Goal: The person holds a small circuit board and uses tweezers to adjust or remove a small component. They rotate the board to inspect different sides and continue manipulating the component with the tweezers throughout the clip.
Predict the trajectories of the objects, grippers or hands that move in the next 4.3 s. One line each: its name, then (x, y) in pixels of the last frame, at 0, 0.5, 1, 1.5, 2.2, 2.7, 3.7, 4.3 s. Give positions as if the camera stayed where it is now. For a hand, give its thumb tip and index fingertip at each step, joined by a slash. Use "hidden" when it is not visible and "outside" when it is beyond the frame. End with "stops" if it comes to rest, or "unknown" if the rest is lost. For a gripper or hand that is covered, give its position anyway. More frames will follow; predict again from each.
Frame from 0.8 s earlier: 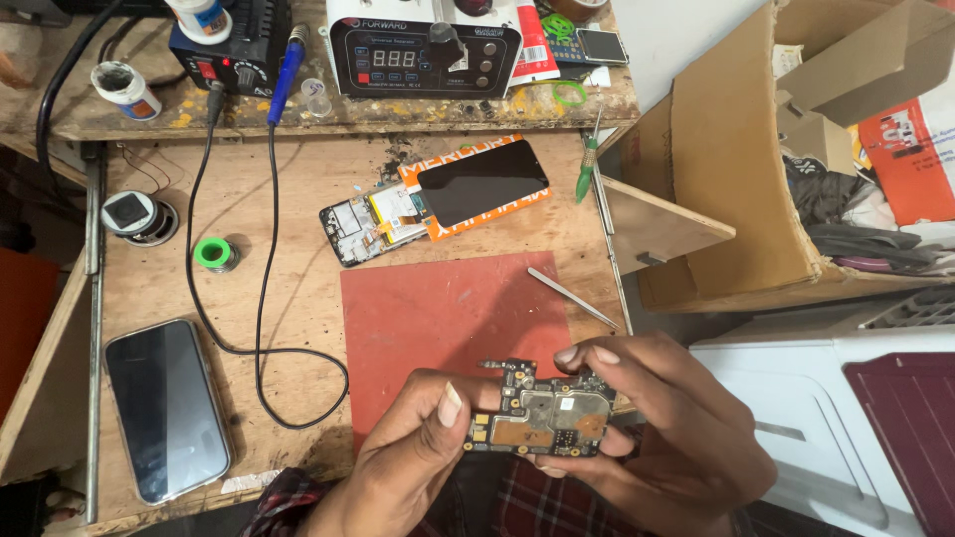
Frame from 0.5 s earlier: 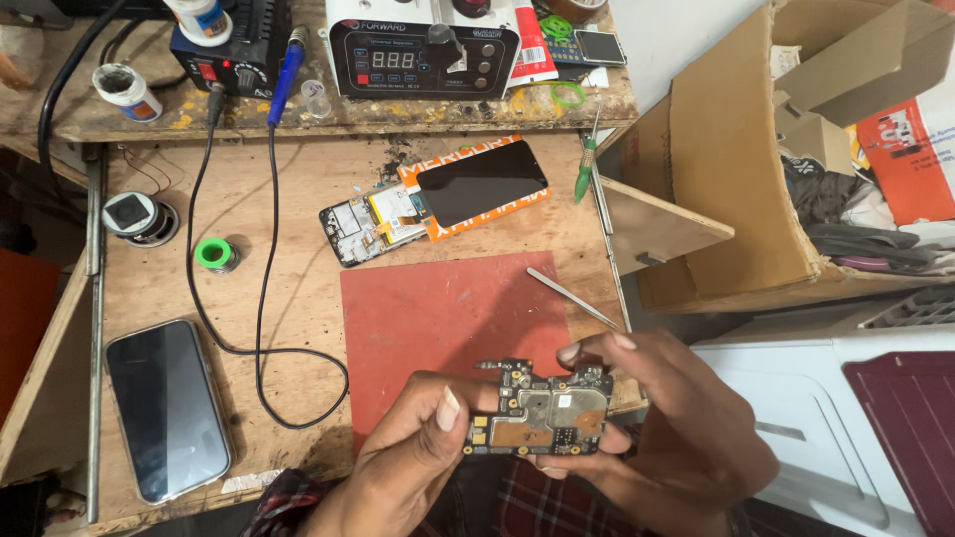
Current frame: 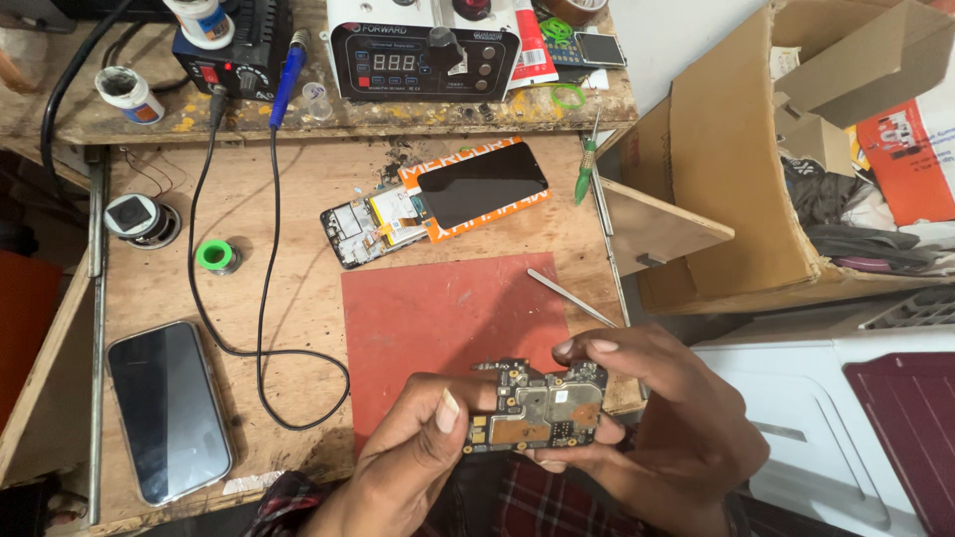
small phone circuit board: (539, 410) (538, 410) (539, 408) (540, 403) (540, 388) stops
left hand: (444, 414)/(490, 404) (445, 412)/(490, 403) (446, 412)/(494, 401) (444, 406)/(489, 402) (483, 385)/(496, 367) (486, 397)/(490, 381) stops
right hand: (524, 444)/(600, 332) (527, 446)/(600, 341) (524, 439)/(597, 339) (541, 421)/(596, 334) (547, 412)/(602, 327) (549, 404)/(596, 329) stops

